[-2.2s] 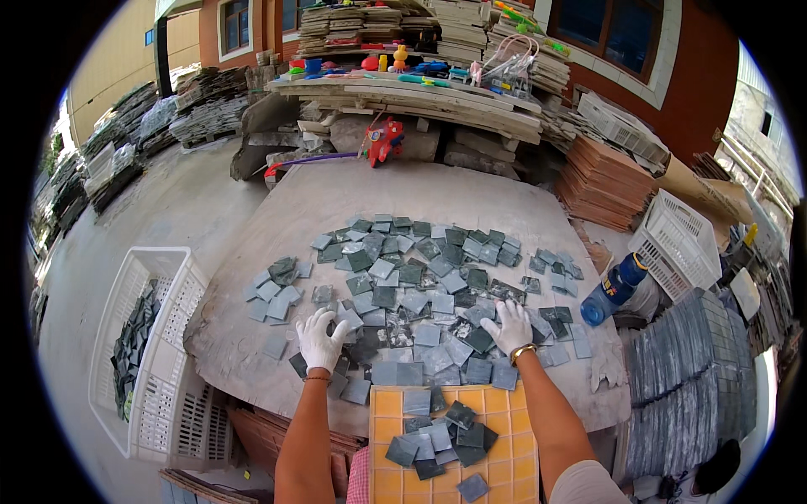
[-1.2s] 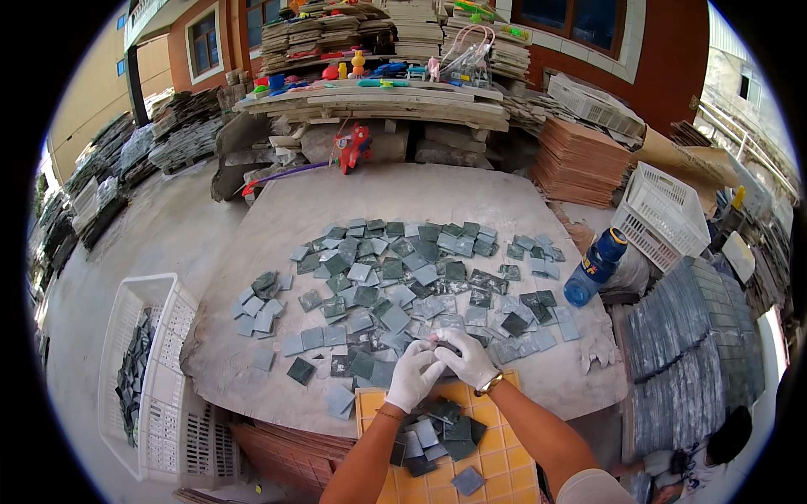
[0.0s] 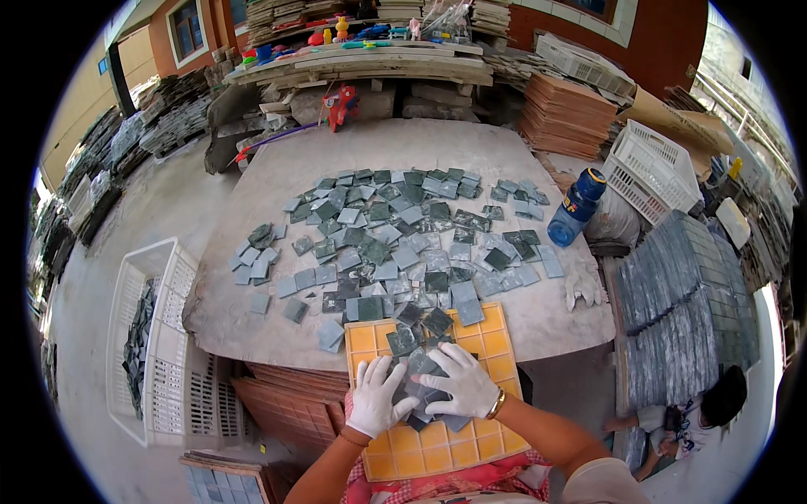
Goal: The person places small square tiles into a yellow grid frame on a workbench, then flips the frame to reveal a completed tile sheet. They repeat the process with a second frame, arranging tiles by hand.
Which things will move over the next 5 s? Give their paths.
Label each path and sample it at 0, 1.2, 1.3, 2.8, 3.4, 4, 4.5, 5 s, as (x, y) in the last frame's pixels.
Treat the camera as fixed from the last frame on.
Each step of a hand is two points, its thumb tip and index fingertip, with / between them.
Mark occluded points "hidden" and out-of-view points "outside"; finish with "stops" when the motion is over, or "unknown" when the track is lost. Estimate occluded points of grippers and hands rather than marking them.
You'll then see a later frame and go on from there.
dark green square tile: hidden (275, 366) (161, 332) hidden hidden hidden hidden hidden
green square tile: hidden (375, 429) (375, 429) (375, 429) (375, 429) (371, 433) (379, 467) (380, 466)
gray-green square tile: hidden hidden hidden hidden (407, 438) (407, 438) (411, 454) (405, 461)
left hand: (419, 400)/(403, 364) (258, 372)/(258, 361) (163, 351)/(158, 346) (405, 444)/(390, 418) (186, 363)/(181, 348) (377, 445)/(363, 420) (383, 479)/(375, 453) (380, 477)/(375, 452)
right hand: (430, 407)/(420, 375) (449, 398)/(445, 369) (467, 386)/(467, 359) (422, 394)/(427, 373) (473, 445)/(475, 416) (424, 433)/(413, 404) (417, 446)/(414, 437) (418, 469)/(411, 454)

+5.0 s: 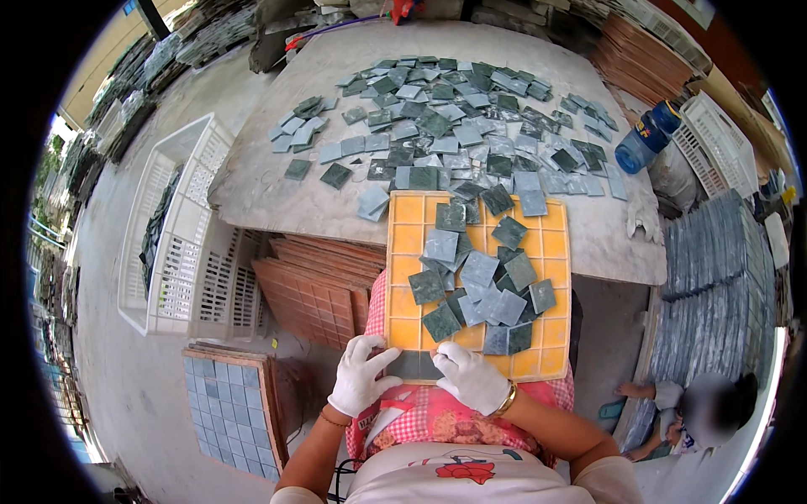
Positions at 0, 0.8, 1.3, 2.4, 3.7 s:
dark square tile: (520, 336) hidden hidden (515, 340) (463, 365)
left hand: (396, 383)/(396, 351) (427, 368)/(425, 342) (431, 372)/(426, 354) (428, 375)/(433, 341) (403, 378)/(406, 355)
right hand: (440, 379)/(436, 359) (494, 360)/(502, 334) (512, 349)/(518, 331) (511, 359)/(523, 319) (474, 388)/(477, 373)

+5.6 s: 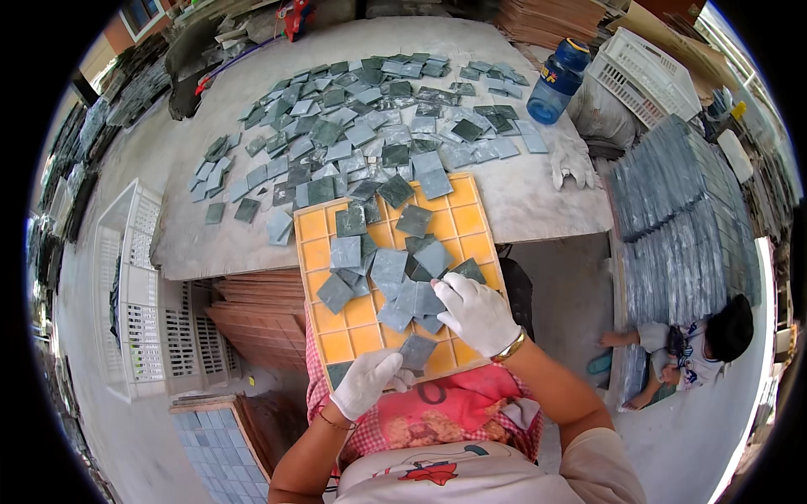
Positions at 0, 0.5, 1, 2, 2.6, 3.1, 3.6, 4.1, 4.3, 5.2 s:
blue-gray square tile: (416, 352) (431, 354) (431, 354) (438, 358) stops
black square tile: hidden (480, 318) (476, 335) (467, 350) stops
green square tile: hidden (489, 301) (487, 303) hidden (503, 345) (493, 342) stops
mottled green square tile: (469, 273) (469, 273) (469, 273) (465, 278) (485, 308) (485, 308) (461, 225) (444, 205) hidden hidden
dark teal square tile: hidden hidden hidden hidden (453, 291) (453, 291) (453, 291) (459, 285) (449, 209) (449, 209)
gray and green square tile: hidden hidden hidden hidden hidden hidden hidden (389, 313) (368, 316) (401, 320)
left hand: (405, 369)/(409, 356) (420, 378)/(426, 359) (421, 376)/(423, 344) (436, 360)/(433, 330) (453, 315)/(448, 274) (400, 329)/(392, 305) (425, 334)/(405, 290) (378, 332)/(379, 298) (355, 335)/(364, 305) (401, 342)/(392, 313)
right hand: (444, 320)/(442, 289) (494, 320)/(476, 323) (488, 324)/(479, 318) (463, 291)/(473, 256) (508, 362)/(509, 353) (499, 353)/(498, 337) (464, 275)/(481, 231) (471, 282)/(478, 271) (455, 283)/(471, 256) (440, 298)/(456, 267)

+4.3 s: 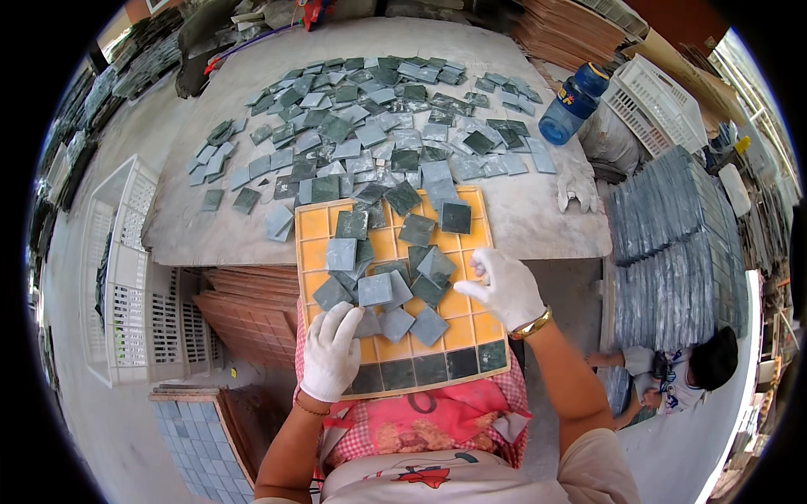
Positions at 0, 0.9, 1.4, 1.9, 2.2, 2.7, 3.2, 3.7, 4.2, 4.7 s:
green square tile: (427, 290) (427, 290) (443, 288) (480, 326) (492, 322) (485, 325) hidden hidden hidden hidden
gray and green square tile: (366, 323) (398, 328) (394, 331) (430, 338) (449, 332) (469, 346) (463, 322) (451, 334) stops
left hand: (349, 339)/(361, 310) (395, 349)/(388, 320) (390, 347)/(395, 336) (422, 340)/(421, 327) (437, 319)/(439, 311) (447, 372)/(465, 330) (422, 320)/(420, 308) (370, 351)/(355, 318) (380, 304)/(376, 278) (391, 347)/(390, 321)
right hand: (455, 296)/(473, 270) (437, 309)/(456, 279) (445, 303)/(459, 269) (483, 342)/(491, 308) (497, 338)/(502, 307) (494, 338)/(495, 314) (465, 324)/(463, 306) (458, 341)/(454, 319) (422, 290)/(416, 264) (434, 336)/(432, 320)

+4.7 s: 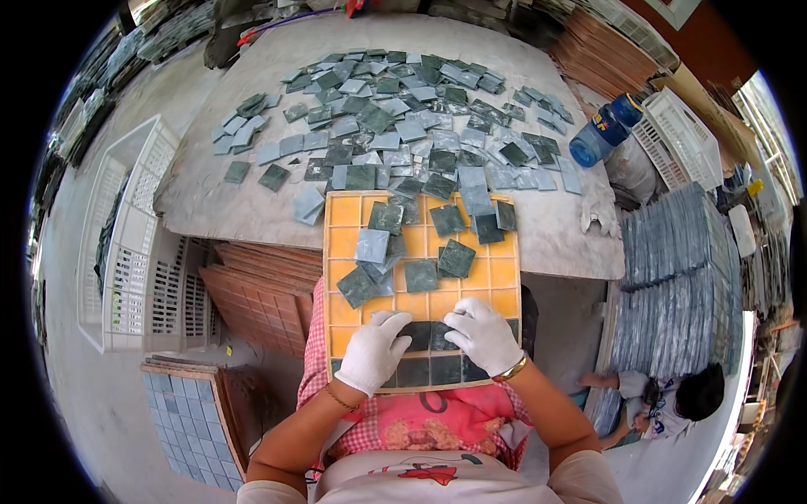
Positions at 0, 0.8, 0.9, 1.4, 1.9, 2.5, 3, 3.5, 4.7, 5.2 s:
light blue square tile: (390, 327) (384, 326) (380, 326) (373, 341) (372, 344) (379, 341) stops
gray-green square tile: (357, 287) (357, 287) (357, 287) (357, 287) (357, 287) (348, 336) stops
left hand: (406, 344)/(408, 318) (374, 334)/(381, 314) (368, 332)/(374, 315) (358, 331)/(363, 317) (338, 310)/(333, 286) (346, 355)/(348, 322) (353, 356)/(350, 327) (380, 281)/(377, 237) (342, 334)/(345, 300) (370, 330)/(355, 291)
right hand: (449, 337)/(450, 321) (427, 353)/(423, 329) (428, 349)/(425, 329) (386, 343)/(378, 321) (385, 357)/(374, 329) (400, 286)/(402, 251) (394, 259)/(394, 242) (434, 284)/(425, 279) (387, 331)/(390, 298) (385, 293)/(389, 269)

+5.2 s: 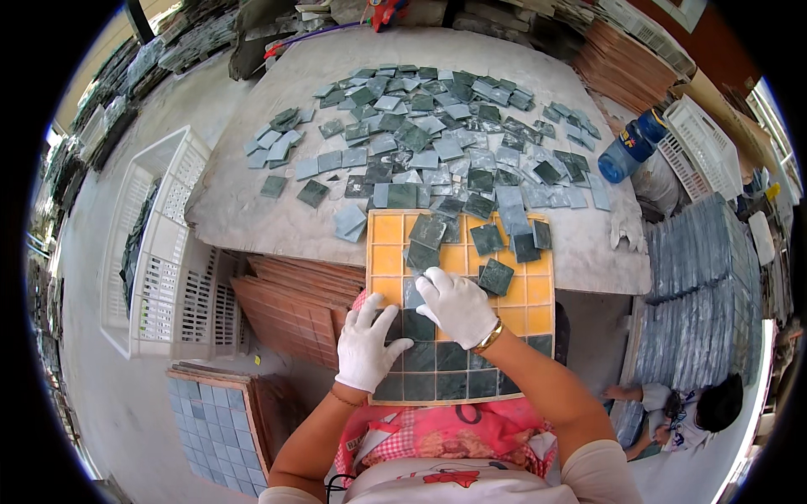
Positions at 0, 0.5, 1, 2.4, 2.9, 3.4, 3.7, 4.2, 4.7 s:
dark teal square tile: (526, 247) (526, 247) (526, 247) (526, 247) (521, 247) (450, 293) (453, 293) (437, 293) hidden
veined green square tile: (496, 277) (496, 277) (496, 277) (496, 277) (496, 277) (496, 277) (492, 280) (543, 297) hidden
gray-green square tile: (460, 292) (460, 292) (460, 292) (478, 323) (480, 323) (480, 323) (480, 323) hidden hidden
left hand: (407, 345)/(394, 308) (411, 326)/(401, 294) (427, 356)/(425, 325) (441, 342)/(438, 313) (481, 369)/(486, 349) (430, 331)/(432, 310) (449, 310)/(451, 281) (499, 303)/(510, 266) (494, 299)/(501, 265)
right hand: (423, 309)/(428, 287) (476, 294)/(477, 287) (457, 345)/(458, 331) (481, 339)/(478, 317) (505, 259)/(540, 236) (463, 305)/(468, 273) (491, 300)/(499, 265) (535, 319)/(543, 286) (497, 342)/(500, 316)

